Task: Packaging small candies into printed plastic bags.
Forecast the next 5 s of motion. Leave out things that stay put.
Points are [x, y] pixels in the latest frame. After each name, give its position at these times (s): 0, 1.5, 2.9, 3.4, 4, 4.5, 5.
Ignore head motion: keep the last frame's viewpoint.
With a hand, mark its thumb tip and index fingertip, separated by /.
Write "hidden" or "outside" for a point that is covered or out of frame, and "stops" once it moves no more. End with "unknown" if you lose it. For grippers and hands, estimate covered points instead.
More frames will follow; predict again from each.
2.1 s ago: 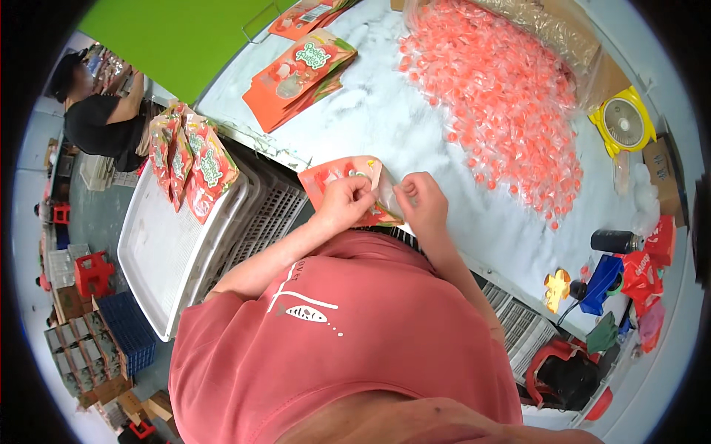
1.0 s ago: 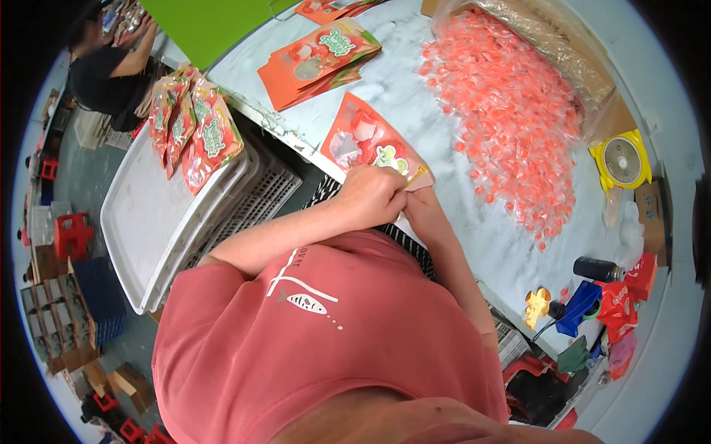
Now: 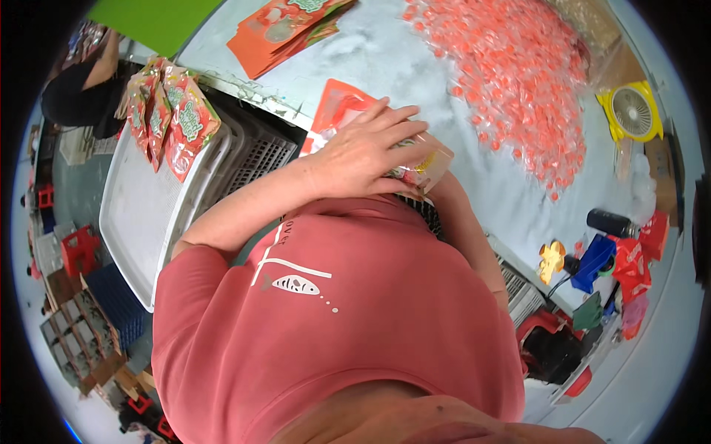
orange printed candy pouch: [375, 139] [328, 187] [319, 188] [327, 183] [321, 185] [325, 184] [333, 182]
left hand: [406, 180]/[429, 147] [311, 180]/[317, 174] [301, 183]/[308, 178] [303, 178]/[318, 176] [301, 184]/[307, 180] [304, 176]/[316, 175] [314, 177]/[327, 175]
right hand: [383, 160]/[382, 136] [440, 130]/[434, 117] [360, 69]/[364, 58] [467, 145]/[473, 130] [366, 59]/[377, 40] [439, 79]/[438, 67] [488, 145]/[491, 129]

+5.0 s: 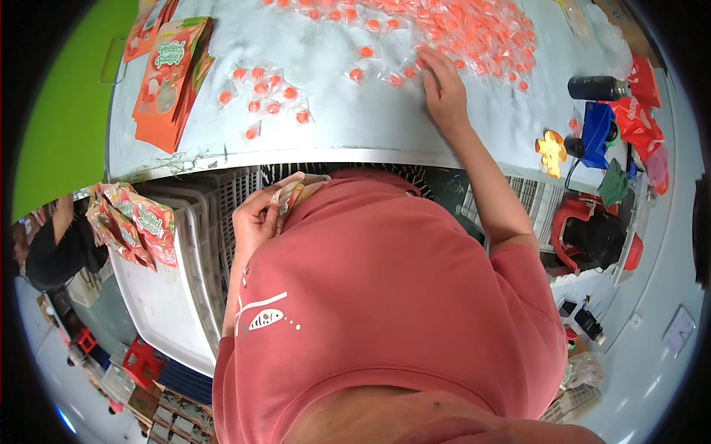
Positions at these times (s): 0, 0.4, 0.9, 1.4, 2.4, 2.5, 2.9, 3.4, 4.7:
orange printed candy pouch: [295, 193] [296, 194] [296, 195] [294, 195] [294, 192] [296, 191] [296, 189] [297, 190] [262, 189]
left hand: [277, 199]/[286, 191] [279, 201]/[287, 188] [277, 201]/[288, 190] [275, 203]/[283, 192] [279, 200]/[284, 196] [280, 199]/[284, 200] [277, 201]/[280, 205] [277, 203]/[282, 202] [245, 206]/[242, 186]
right hand: [426, 72]/[419, 55] [424, 85]/[415, 68] [359, 80]/[358, 57] [358, 32]/[357, 12] [373, 64]/[373, 52] [388, 61]/[385, 48] [423, 49]/[408, 37] [403, 53]/[388, 40] [329, 99]/[322, 91]

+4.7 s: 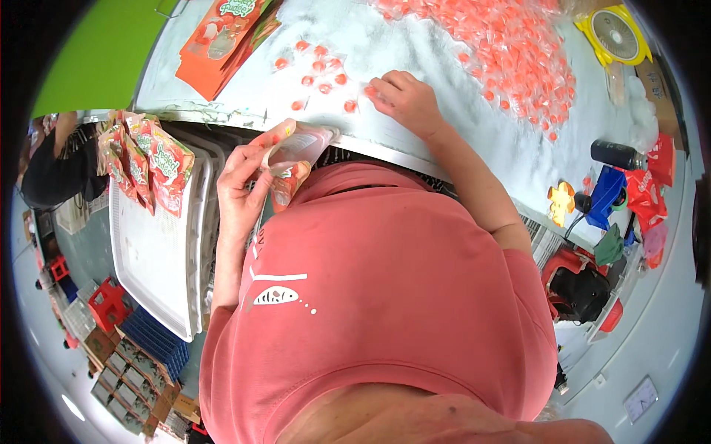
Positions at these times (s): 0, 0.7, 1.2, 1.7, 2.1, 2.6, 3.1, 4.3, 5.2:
orange printed candy pouch: [293, 161] [314, 116] [321, 109] [337, 108] [336, 112] [290, 88] [227, 124] [292, 100] [300, 88]
small handful of wrapped red candies: [375, 94] [363, 65] [367, 63] [375, 53] [349, 83] hidden hidden hidden hidden
handful of wrapped red candies: [318, 70] [318, 70] [318, 70] [318, 70] [318, 70] [318, 70] [305, 87] [288, 48] hidden
left hand: [271, 172]/[275, 152] [304, 114]/[303, 96] [314, 103]/[312, 87] [321, 103]/[318, 92] [327, 107]/[324, 93] [269, 112]/[268, 99] [213, 147]/[207, 134] [278, 91]/[273, 83] [273, 108]/[269, 91]
right hand: [376, 97]/[372, 87] [343, 79]/[347, 64] [337, 60]/[345, 58] outside/[357, 16] [354, 29]/[330, 23] [377, 31]/[369, 2] [298, 102]/[277, 64] [287, 2]/[288, 5] [332, 26]/[314, 17]

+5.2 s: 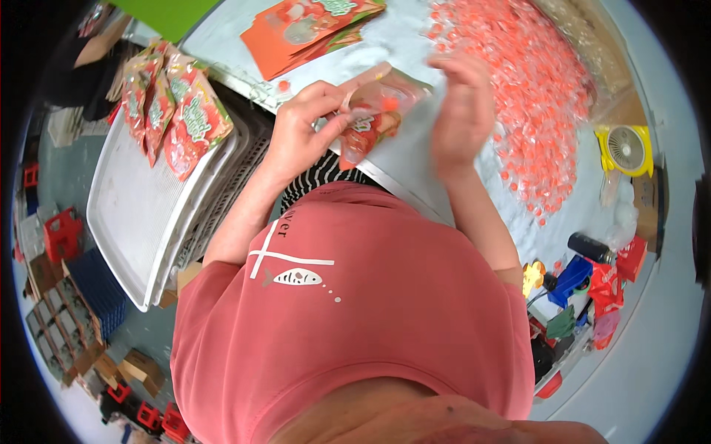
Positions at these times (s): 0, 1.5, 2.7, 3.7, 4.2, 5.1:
orange printed candy pouch: [375, 113] [305, 159] [366, 170] [402, 200] [395, 197] [382, 204]
wrapped red candy: [283, 85] [344, 118] hidden hidden hidden hidden
left hand: [343, 119]/[347, 102] [286, 165]/[287, 148] [358, 153]/[366, 142] [385, 195]/[398, 182] [363, 198]/[379, 184] [370, 202]/[392, 183]
right hand: [444, 84]/[432, 67] [319, 118]/[323, 113] [388, 193]/[376, 177] [398, 221]/[404, 202] [405, 204]/[399, 191] [389, 225]/[385, 206]

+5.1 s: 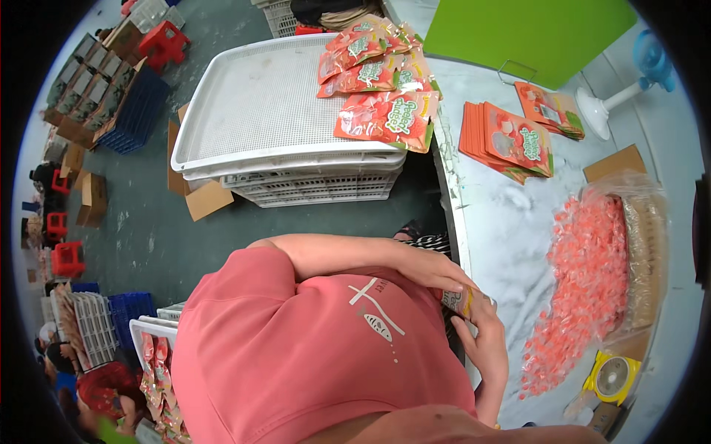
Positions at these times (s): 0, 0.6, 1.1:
left hand: [459, 292]/[475, 292] [453, 281]/[460, 285] [461, 273]/[470, 274]
right hand: [456, 318]/[463, 304] [452, 314]/[468, 291] [474, 308]/[479, 302]

